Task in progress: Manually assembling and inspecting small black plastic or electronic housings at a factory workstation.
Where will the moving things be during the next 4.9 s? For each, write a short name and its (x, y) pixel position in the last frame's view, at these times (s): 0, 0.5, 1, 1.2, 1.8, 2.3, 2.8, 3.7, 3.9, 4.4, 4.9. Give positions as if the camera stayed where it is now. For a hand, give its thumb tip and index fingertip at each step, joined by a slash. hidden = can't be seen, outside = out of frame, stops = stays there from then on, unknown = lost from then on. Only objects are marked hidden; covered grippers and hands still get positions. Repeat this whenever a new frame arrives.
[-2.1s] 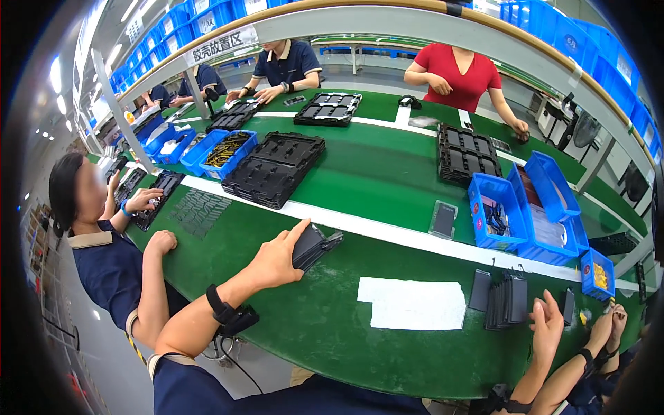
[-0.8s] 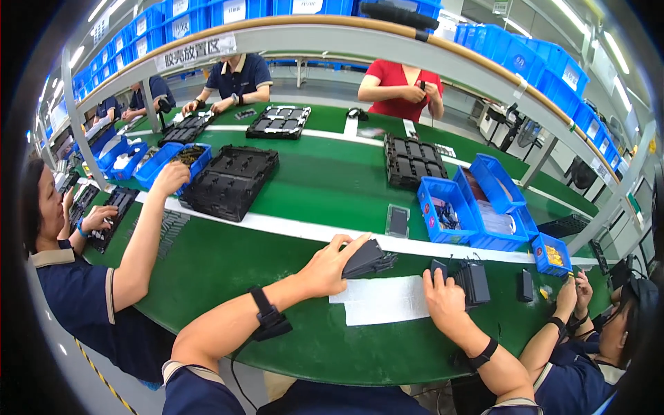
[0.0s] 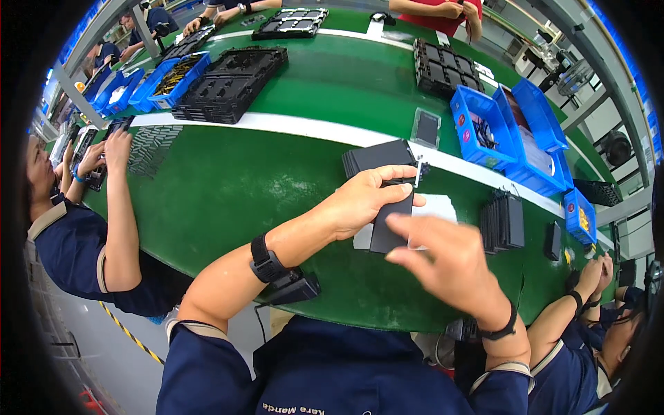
flat black pack with flex cable: (392, 219) (394, 217) (407, 258) (407, 258) (407, 258) (407, 258) (407, 258) (407, 258) (407, 258) (419, 234) (401, 237)
left hand: (411, 183)/(415, 176) (410, 205)/(411, 182) (372, 242)/(381, 224) (368, 244)/(375, 234) (312, 213)/(319, 206) outside outside (541, 409)/(549, 400) outside (419, 262)/(435, 232) (412, 235)/(413, 183)
right hand: (399, 250)/(398, 226) (397, 228)/(409, 232) (414, 273)/(424, 272) outside/(277, 412) outside (359, 306)/(359, 299) (407, 266)/(405, 257) (385, 222)/(387, 217) (419, 170)/(417, 170) (443, 175)/(439, 180) (458, 164)/(448, 172)

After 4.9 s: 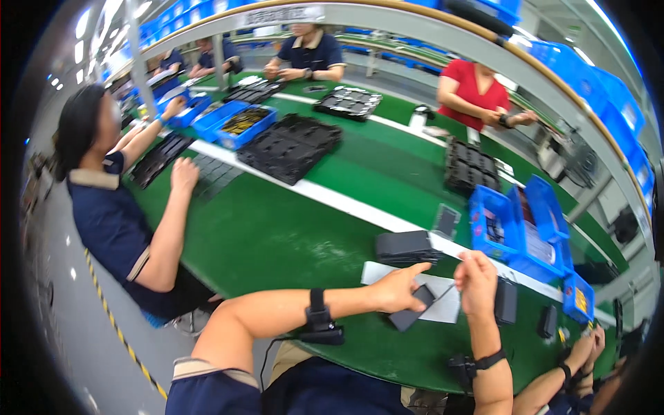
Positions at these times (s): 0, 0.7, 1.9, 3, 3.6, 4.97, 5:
flat black pack with flex cable: (411, 308) (410, 297) (409, 299) (412, 303) (408, 302) (386, 284) (388, 285)
left hand: (420, 308)/(428, 267) (413, 282)/(416, 280) (409, 283)/(411, 282) (413, 290)/(415, 292) (414, 293)/(414, 291) (402, 276)/(396, 267) (402, 276)/(397, 268)
right hand: (466, 254)/(458, 260) (425, 287)/(423, 277) (433, 297)/(426, 287) (427, 295)/(428, 291) (419, 300)/(422, 289) (402, 287)/(403, 288) (403, 288)/(404, 288)

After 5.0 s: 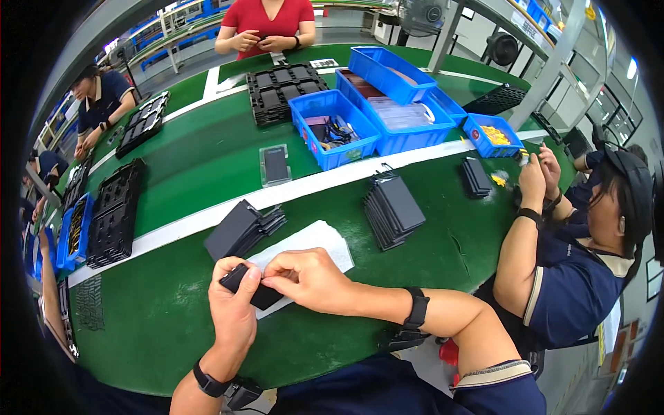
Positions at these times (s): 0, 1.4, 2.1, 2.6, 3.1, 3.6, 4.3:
flat black pack with flex cable: (253, 287) (176, 304) (176, 304) (180, 294) (182, 287) stops
left hand: (256, 270)/(246, 265) (381, 302)/(369, 275) (358, 312)/(340, 269) (191, 313)/(180, 275) (246, 268)/(226, 213) (251, 254)/(238, 202) (255, 247)/(228, 219)
right hand: (267, 280)/(271, 277) (260, 163)/(260, 165) (255, 225)/(254, 221) (287, 214)/(285, 221) (290, 238)/(290, 241) (288, 241)/(290, 245) (290, 235)/(286, 240)

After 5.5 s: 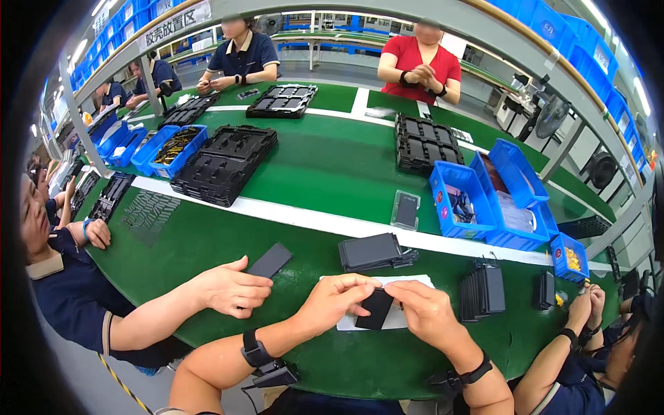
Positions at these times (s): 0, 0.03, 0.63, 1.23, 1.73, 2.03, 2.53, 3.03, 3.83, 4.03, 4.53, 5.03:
flat black pack with flex cable: (375, 308) (374, 308) (379, 312) (365, 318) (358, 316) (356, 319) (357, 312) (368, 312) (375, 303) (376, 304) (372, 295) (363, 296)
left hand: (371, 285)/(379, 284) (373, 285)/(379, 283) (378, 296)/(385, 291) (394, 296)/(392, 299) (392, 293)/(392, 290) (392, 295)/(393, 287) (388, 291)/(389, 286) (379, 295)/(377, 291) (380, 287)/(383, 275) (376, 286)/(379, 280) (375, 284)/(377, 270) (373, 287)/(371, 280)
right hand: (404, 297)/(389, 289) (406, 296)/(390, 289) (397, 301)/(396, 299) (409, 299)/(405, 292) (409, 293)/(407, 288) (413, 291)/(407, 280) (403, 294)/(398, 282) (388, 301)/(384, 288) (390, 295)/(389, 279) (390, 295)/(389, 281) (377, 304)/(381, 305) (376, 302)/(382, 296)

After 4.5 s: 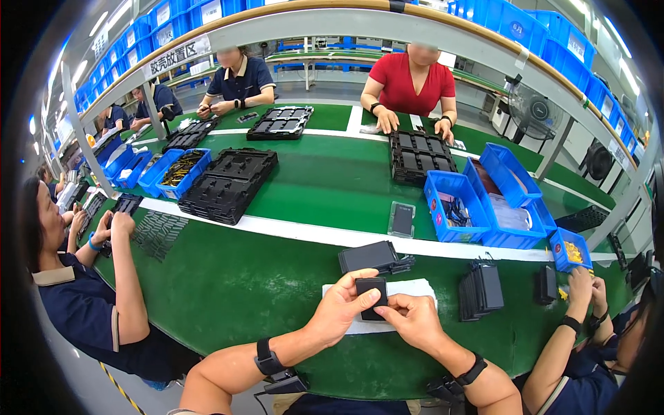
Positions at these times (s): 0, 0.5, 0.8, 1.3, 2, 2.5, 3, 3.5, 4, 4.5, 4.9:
flat black pack with flex cable: (371, 298) (363, 299) (365, 301) (357, 294) (288, 279) stops
flat black pack with flex cable: hidden hidden hidden hidden (372, 257) (383, 271) (373, 283) (372, 304) (372, 299) (374, 296) (364, 307)
flat black pack with flex cable: hidden hidden hidden hidden hidden hidden hidden (356, 291) (358, 294) (361, 298) (351, 310)
left hand: (375, 289)/(377, 276) (374, 291)/(371, 285) (377, 294)/(374, 288) (373, 282)/(372, 265) (363, 271)/(361, 243) (373, 285)/(371, 253) (367, 308)/(369, 259) (361, 287)/(370, 265) (364, 294)/(374, 284) (363, 304)/(375, 287) (364, 310)/(362, 301)
right hand: (378, 308)/(383, 310) (378, 307)/(383, 301) (381, 305)/(384, 302) (379, 302)/(375, 300) (379, 298)/(374, 299) (394, 280)/(382, 281) (386, 288)/(380, 284) (379, 307)/(382, 291) (389, 300)/(399, 288) (389, 303)/(396, 295) (380, 314)/(384, 309)

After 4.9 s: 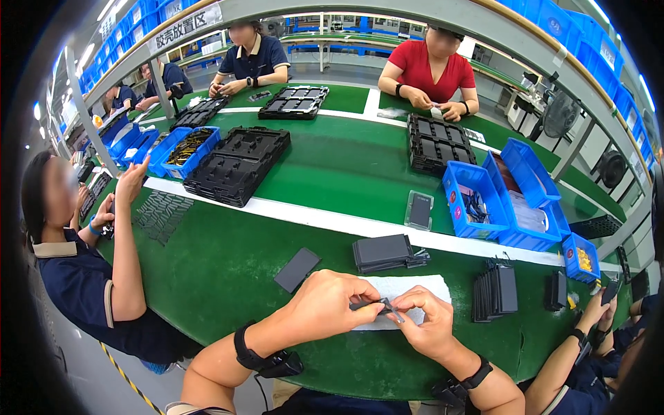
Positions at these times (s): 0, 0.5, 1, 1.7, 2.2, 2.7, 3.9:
flat black pack with flex cable: (382, 309) (373, 330) (433, 339) stops
flat black pack with flex cable: (363, 306) (353, 294) (361, 295) (390, 314) (388, 313) stops
left hand: (377, 307)/(375, 296) (359, 276)/(356, 271) (364, 285)/(369, 271) (387, 305)/(392, 291) (387, 299)/(391, 293) (382, 293)/(389, 290) (387, 296)/(394, 292)
right hand: (392, 311)/(398, 306) (388, 325)/(403, 314) (442, 291)/(449, 278) (410, 294)/(406, 297) (405, 301)/(403, 303) (414, 301)/(402, 291) (405, 304)/(401, 296)

